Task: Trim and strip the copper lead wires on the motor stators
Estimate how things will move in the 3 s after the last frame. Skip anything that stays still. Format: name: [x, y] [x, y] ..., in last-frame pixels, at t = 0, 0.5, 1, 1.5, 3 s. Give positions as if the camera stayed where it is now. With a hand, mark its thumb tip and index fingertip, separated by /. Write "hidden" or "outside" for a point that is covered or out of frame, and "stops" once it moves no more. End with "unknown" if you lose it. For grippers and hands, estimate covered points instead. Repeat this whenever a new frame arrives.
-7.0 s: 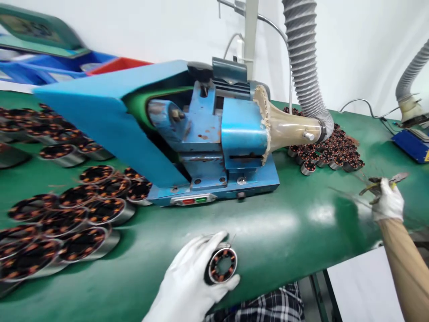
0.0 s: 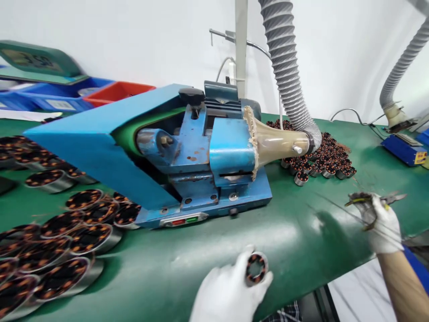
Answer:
yellow-handled cutting pliers: [383, 200] [313, 222] [303, 233] stops
right hand: [373, 193]/[364, 193] [302, 223]/[308, 220] [279, 193]/[288, 182] [269, 183]/[267, 171] [295, 215]/[291, 195]

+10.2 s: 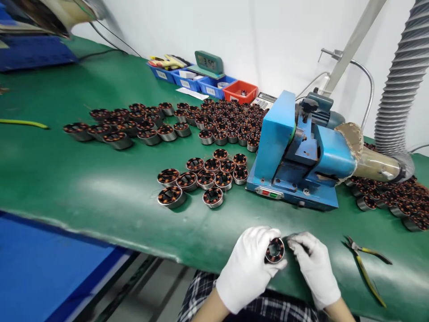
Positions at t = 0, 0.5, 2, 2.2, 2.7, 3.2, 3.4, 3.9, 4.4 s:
yellow-handled cutting pliers: [357, 251] [357, 251] [357, 251] [357, 251] [357, 251] [357, 251] [357, 251] [357, 251] [389, 255]
copper-wound motor stator: [274, 250] [289, 264] [285, 255] [294, 282] [294, 272] [291, 268] [292, 263] [289, 259] hidden
left hand: [279, 260]/[280, 238] [308, 292]/[293, 224] [294, 265]/[297, 247] [297, 290]/[309, 264] [296, 285]/[311, 263] [293, 283]/[308, 279] [286, 266]/[302, 252] [299, 272]/[303, 246] [299, 261]/[303, 266]
right hand: [296, 241]/[292, 244] [288, 276]/[280, 241] [306, 253]/[297, 258] [308, 260]/[309, 277] [318, 268]/[308, 267] [312, 261]/[305, 269] [306, 254]/[297, 269] [362, 257]/[363, 243] [372, 262]/[369, 251]

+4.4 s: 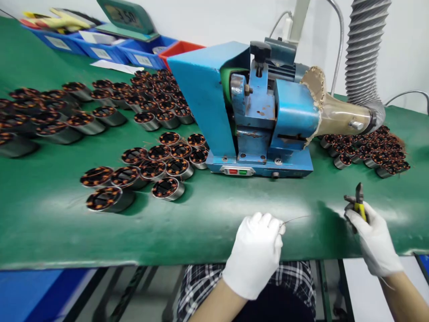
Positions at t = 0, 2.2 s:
yellow-handled cutting pliers: [359, 206] [335, 207]
left hand: [274, 233]/[280, 236] [280, 231]/[276, 212]
right hand: [345, 216]/[343, 206] [345, 218]/[330, 194]

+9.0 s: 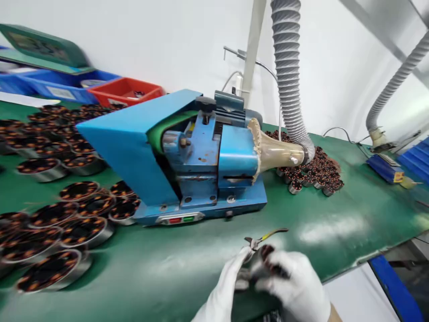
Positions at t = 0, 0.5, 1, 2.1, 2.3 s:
copper-wound motor stator: [52, 272] [52, 272] [130, 299] [212, 291] [210, 292]
left hand: [253, 301]/[248, 252] [216, 296]/[228, 277] [132, 308]/[132, 303] [223, 296]/[211, 269] [223, 298]/[212, 275]

